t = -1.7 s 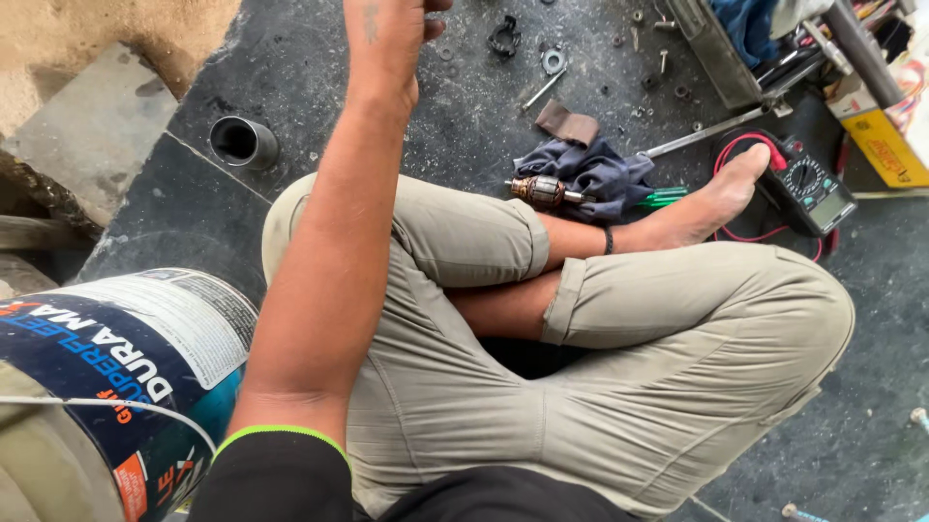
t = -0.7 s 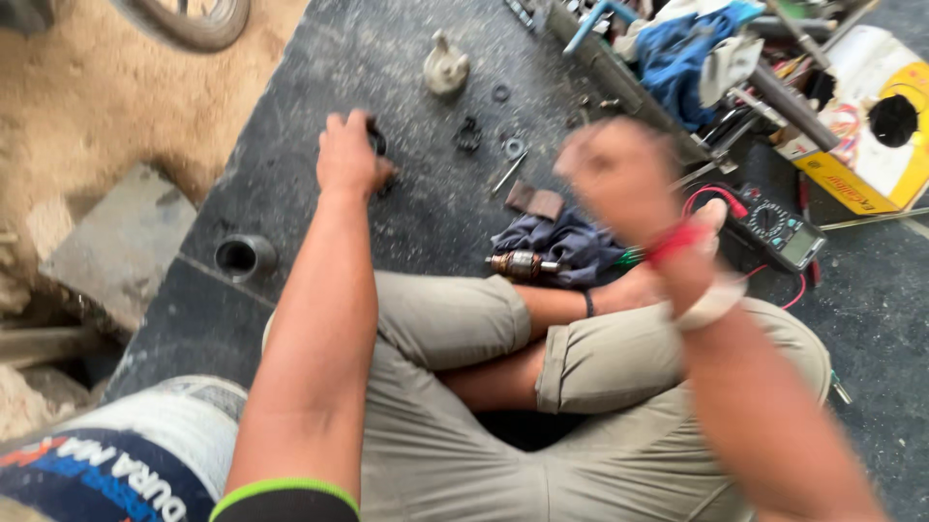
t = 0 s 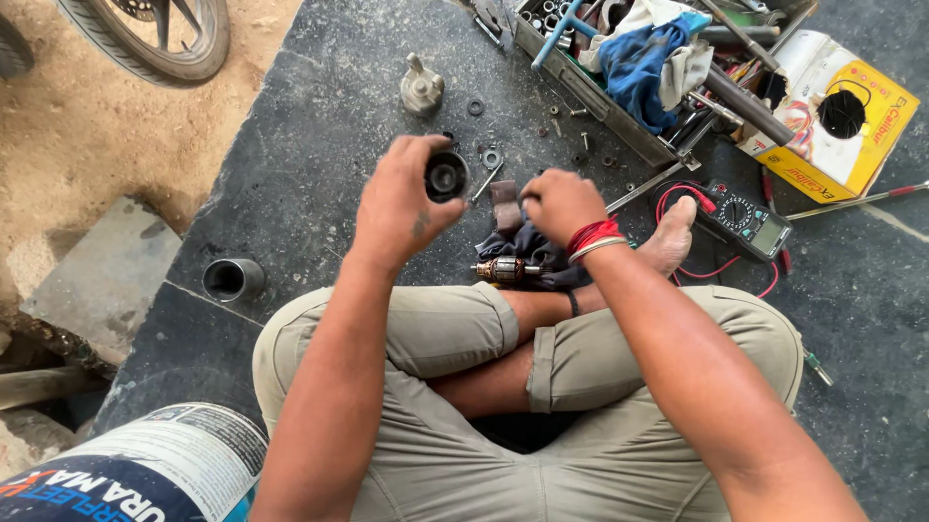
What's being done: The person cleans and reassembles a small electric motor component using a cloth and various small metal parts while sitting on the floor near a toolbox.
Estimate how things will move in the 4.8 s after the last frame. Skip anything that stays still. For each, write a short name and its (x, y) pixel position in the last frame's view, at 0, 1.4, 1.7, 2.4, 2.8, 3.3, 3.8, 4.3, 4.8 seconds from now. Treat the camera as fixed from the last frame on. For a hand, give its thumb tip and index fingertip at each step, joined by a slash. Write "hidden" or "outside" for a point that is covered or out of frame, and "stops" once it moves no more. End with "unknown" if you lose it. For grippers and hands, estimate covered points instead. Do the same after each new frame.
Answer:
motor armature with copper windings: (505, 270) (499, 202) (461, 113) (452, 113) (441, 158) (474, 165) (455, 154) (447, 138) (451, 132)
brown sandpaper piece: (505, 204) (571, 106) (540, 116) (502, 151) (534, 141) (526, 154) (502, 126) (492, 163) (493, 162)
round black motor end cap: (446, 177) hidden (420, 199) stops
left hand: (454, 206)/(436, 145) (497, 201)/(501, 183) (441, 118)/(454, 102) (457, 122)/(438, 99) (450, 136)/(450, 120) (507, 162)/(512, 146) (491, 150)/(489, 146) (434, 125)/(436, 111) (467, 131)/(440, 110)
right hand: (526, 208)/(525, 199) (594, 101)/(573, 89) (546, 122)/(537, 103) (516, 124)/(497, 118) (583, 86)/(528, 108) (544, 110)/(521, 121) (509, 141)/(493, 128) (506, 155)/(487, 135) (516, 130)/(495, 126)

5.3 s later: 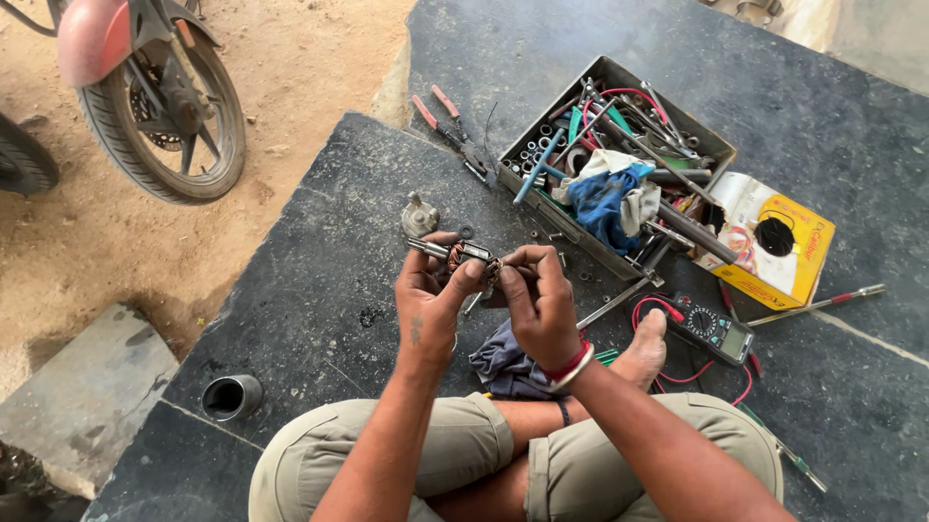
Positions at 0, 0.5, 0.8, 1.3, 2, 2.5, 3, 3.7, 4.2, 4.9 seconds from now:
motor armature with copper windings: (467, 261) (479, 285) (470, 302) (489, 297) (488, 308) (490, 302) (503, 308) (499, 301) (483, 311) (476, 318)
brown sandpaper piece: (504, 287) (513, 305) (523, 312) (533, 332) (525, 341) (525, 337) (546, 324) (559, 318) (535, 363) (531, 366)
left hand: (477, 262)/(458, 234) (445, 227)/(470, 235) (416, 235)/(452, 248) (452, 231)/(485, 277) (442, 240)/(481, 294) (421, 240)/(469, 294) (433, 225)/(472, 266) (448, 219)/(476, 264) (473, 255)/(466, 299) (445, 288)/(460, 323)
right hand: (505, 269)/(509, 259) (522, 288)/(525, 277) (519, 292)/(526, 278) (544, 292)/(540, 283) (536, 300)/(524, 292) (539, 302)/(537, 292) (543, 307)/(551, 291) (547, 297)/(552, 277) (532, 309)/(517, 293) (534, 317)/(515, 299)

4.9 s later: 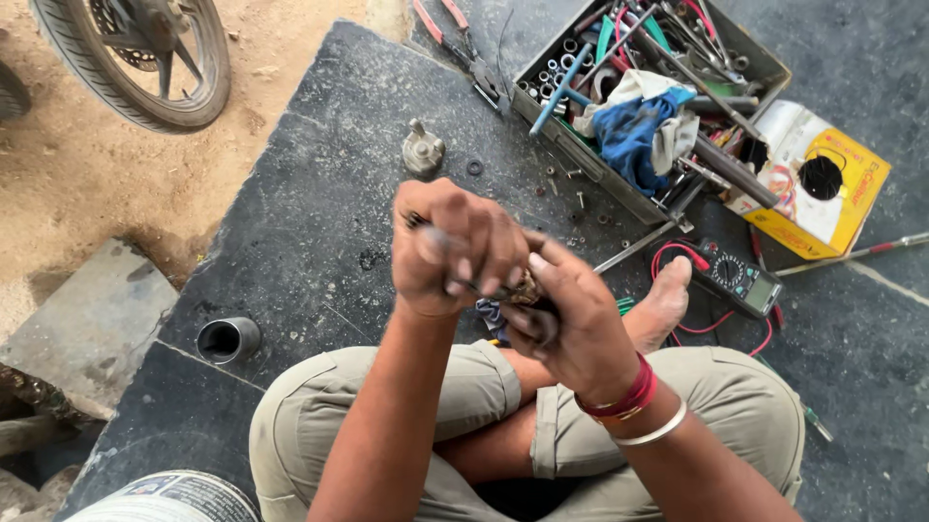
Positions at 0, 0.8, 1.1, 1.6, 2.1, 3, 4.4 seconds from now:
motor armature with copper windings: (479, 265) (478, 268) (497, 267) (494, 274) (476, 263) (471, 231) (510, 210)
brown sandpaper piece: (540, 315) (561, 320) (541, 314) (552, 319) (552, 274) (547, 239) (593, 200)
left hand: (439, 230)/(459, 270) (414, 198)/(472, 258) (467, 158)/(492, 246) (453, 175)/(490, 259) (380, 159)/(460, 243) (407, 123)/(442, 153) (549, 217)/(553, 191)
right hand: (545, 261)/(523, 238) (560, 261)/(541, 260) (535, 280)/(544, 257) (551, 248)/(521, 256) (593, 221)/(552, 224) (558, 234)/(542, 210) (621, 205)/(596, 190)

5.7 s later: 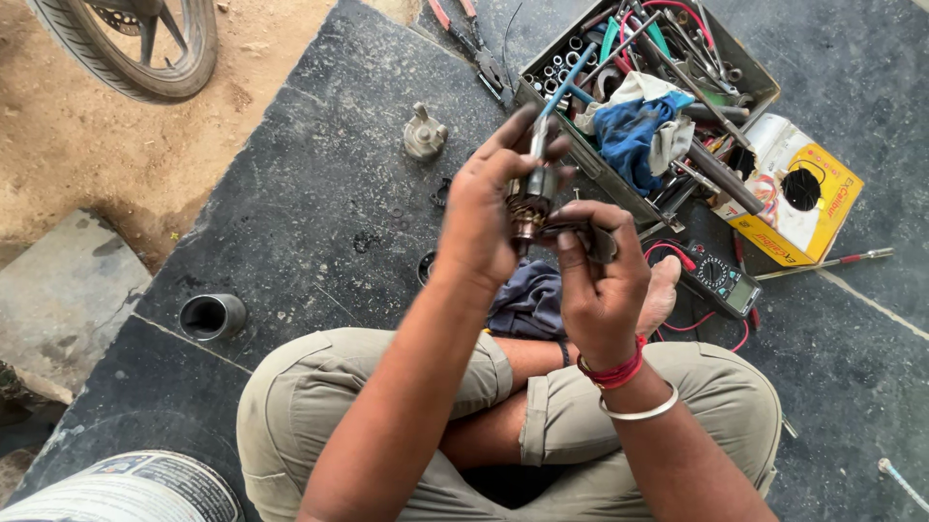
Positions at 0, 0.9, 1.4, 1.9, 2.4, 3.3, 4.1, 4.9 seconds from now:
motor armature with copper windings: (533, 188) (546, 195) (546, 211) (536, 208) (524, 198) (536, 210) (529, 209) (526, 206)
brown sandpaper piece: (578, 235) (595, 277) (604, 281) (582, 297) (615, 282) (592, 307) (593, 275) (594, 277)
left hand: (525, 160)/(532, 106) (542, 136)/(570, 80) (539, 149)/(574, 80) (530, 149)/(542, 73) (501, 141)/(527, 116) (483, 132)/(553, 122) (472, 133)/(546, 127) (462, 130)/(532, 129)
right hand: (561, 232)/(568, 210) (559, 256)/(567, 249) (566, 261)/(569, 254) (570, 257)/(563, 263) (581, 257)/(580, 251) (578, 260)/(579, 258) (567, 266)/(569, 260) (562, 265)/(563, 261)

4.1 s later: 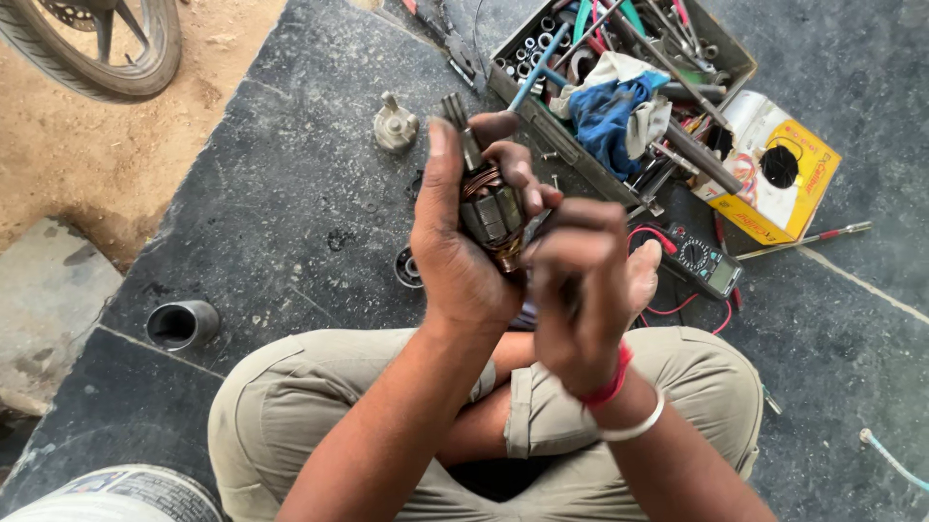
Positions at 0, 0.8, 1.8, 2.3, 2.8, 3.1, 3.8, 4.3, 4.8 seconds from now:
motor armature with copper windings: (491, 210) (487, 207) (474, 199) (472, 197) (479, 189) (480, 198) (475, 202) (477, 192) (492, 188)
brown sandpaper piece: (559, 276) (559, 277) (532, 299) (550, 250) (555, 262) (546, 271) (530, 309) (549, 262) (551, 274)
left hand: (424, 134)/(503, 123) (413, 131)/(488, 126) (415, 133)/(474, 129) (409, 133)/(470, 128) (414, 129)/(471, 129) (414, 130)/(476, 133) (411, 129)/(467, 137) (409, 128)/(463, 133) (433, 132)/(477, 128)
right hand: (533, 267)/(533, 261) (528, 266)/(527, 263) (516, 257)/(513, 251) (526, 257)/(523, 247) (529, 249)/(526, 242) (529, 258)/(527, 250) (515, 251)/(514, 243) (520, 246)/(517, 243) (529, 251)/(524, 238)

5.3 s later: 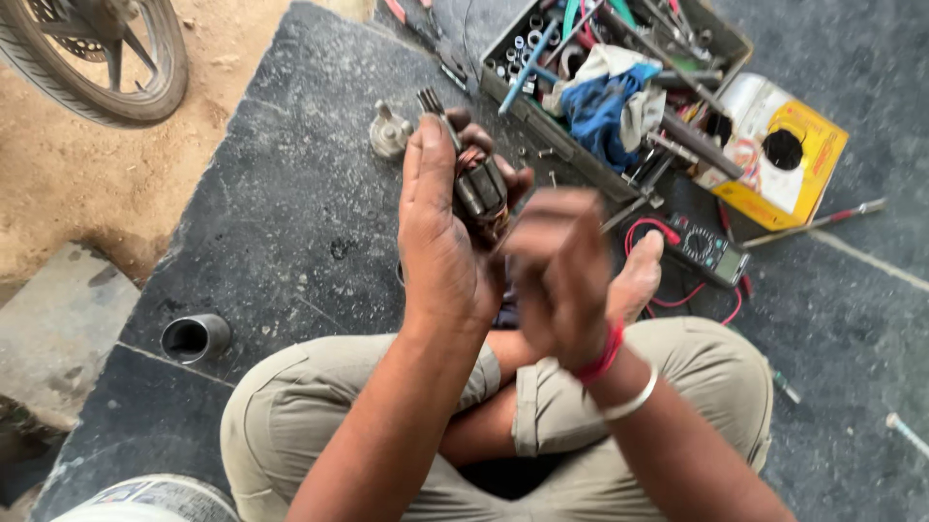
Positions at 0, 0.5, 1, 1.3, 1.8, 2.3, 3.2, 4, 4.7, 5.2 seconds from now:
brown sandpaper piece: (537, 268) (553, 252) (552, 241) (521, 280) (538, 243) (552, 224) (545, 249) (536, 251) (542, 254) (554, 232)
left hand: (417, 126)/(456, 112) (415, 118)/(453, 106) (427, 123)/(464, 117) (426, 124)/(463, 118) (426, 120)/(465, 111) (414, 127)/(462, 122) (400, 131)/(458, 149) (409, 127)/(462, 139) (411, 129)/(466, 142) (390, 131)/(451, 134)
right hand: (517, 239)/(511, 233) (522, 248)/(518, 239) (527, 240)/(520, 233) (520, 252)/(512, 243) (532, 253)/(525, 243) (535, 248)/(526, 237) (533, 260)/(521, 243) (546, 262)/(525, 250) (542, 262)/(523, 248) (541, 250)/(528, 242)

